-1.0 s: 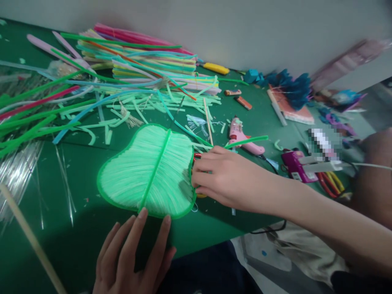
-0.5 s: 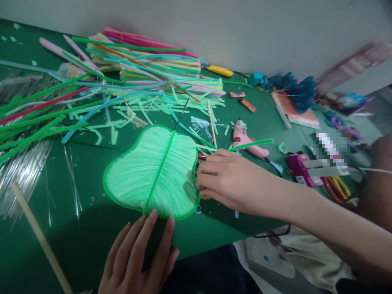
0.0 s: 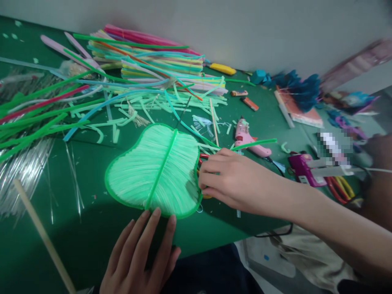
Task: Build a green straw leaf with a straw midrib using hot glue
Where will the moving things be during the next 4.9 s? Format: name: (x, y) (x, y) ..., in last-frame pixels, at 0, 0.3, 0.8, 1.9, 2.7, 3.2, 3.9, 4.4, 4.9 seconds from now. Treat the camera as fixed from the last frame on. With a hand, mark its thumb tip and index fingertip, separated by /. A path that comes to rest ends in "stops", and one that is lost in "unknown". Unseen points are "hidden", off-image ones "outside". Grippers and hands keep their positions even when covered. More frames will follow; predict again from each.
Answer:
dark green pipe cleaner edging strip: (197, 174) (197, 174) (207, 180) (199, 171) (196, 169) stops
left hand: (173, 241)/(176, 220) (172, 241)/(175, 221) (172, 240)/(175, 220) (170, 241)/(175, 222) (173, 241)/(176, 221) (185, 246)/(187, 224) (211, 242)/(205, 208) stops
right hand: (204, 190)/(207, 188) (203, 188)/(206, 187) (207, 184)/(206, 177) (199, 176)/(199, 168) (195, 175)/(197, 167) (196, 174)/(197, 168) (197, 173)/(197, 168) (196, 173)/(196, 164) (196, 173)/(194, 164)

